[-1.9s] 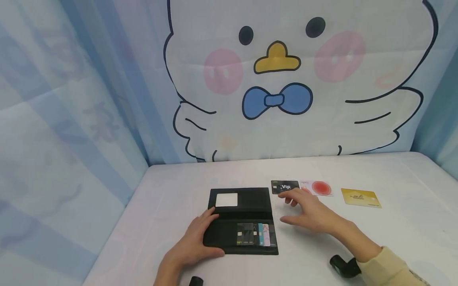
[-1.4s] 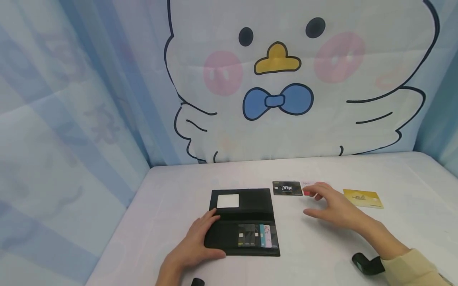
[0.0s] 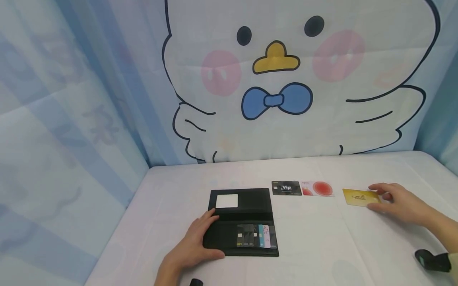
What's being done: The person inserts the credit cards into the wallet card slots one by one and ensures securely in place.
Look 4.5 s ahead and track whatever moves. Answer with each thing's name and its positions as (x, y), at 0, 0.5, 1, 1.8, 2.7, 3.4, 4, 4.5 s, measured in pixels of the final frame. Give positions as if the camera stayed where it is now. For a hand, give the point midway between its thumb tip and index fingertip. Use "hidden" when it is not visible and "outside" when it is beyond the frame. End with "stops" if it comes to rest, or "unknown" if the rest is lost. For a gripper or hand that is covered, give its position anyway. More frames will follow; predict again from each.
gold card: (362, 198) (364, 198) (365, 198) (364, 195) (298, 194) (278, 198) (272, 199) (270, 201)

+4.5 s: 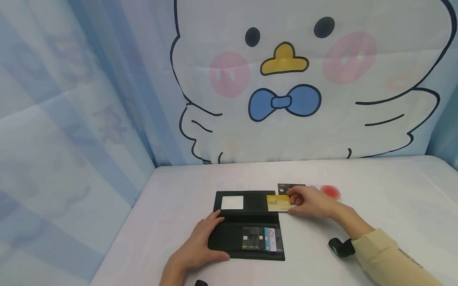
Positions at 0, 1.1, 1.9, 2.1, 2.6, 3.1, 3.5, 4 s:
right hand: (287, 204) (273, 202) (273, 202) (273, 202) (294, 196) (321, 191) (331, 193) (333, 191)

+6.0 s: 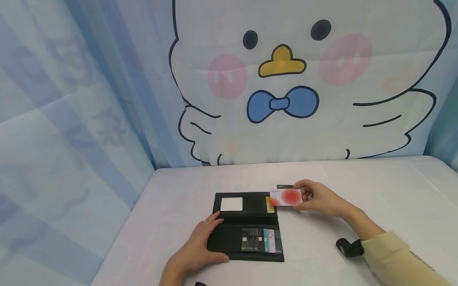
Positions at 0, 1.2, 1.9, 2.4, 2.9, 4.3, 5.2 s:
white card with red circles: (286, 197) (275, 202) (272, 204) (268, 204) (265, 204) stops
right hand: (294, 197) (283, 203) (283, 204) (274, 203) (268, 203) (298, 190) (301, 192)

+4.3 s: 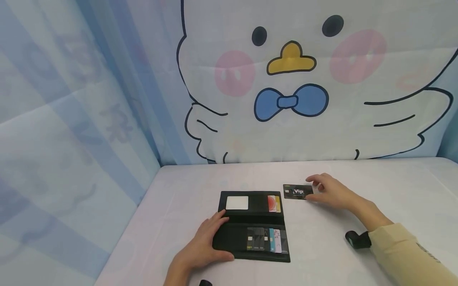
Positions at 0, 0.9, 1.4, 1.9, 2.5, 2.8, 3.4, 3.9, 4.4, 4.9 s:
black VIP card: (298, 191) (299, 192) (299, 192) (290, 194) (280, 197) (278, 198) (275, 203) (272, 203) stops
right hand: (306, 190) (308, 192) (308, 192) (300, 193) (290, 196) (288, 199) (284, 202) (284, 202) (280, 201) (273, 202)

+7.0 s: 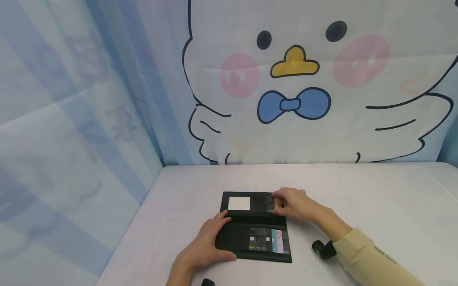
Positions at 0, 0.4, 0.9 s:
right hand: (273, 205) (274, 202) (293, 205)

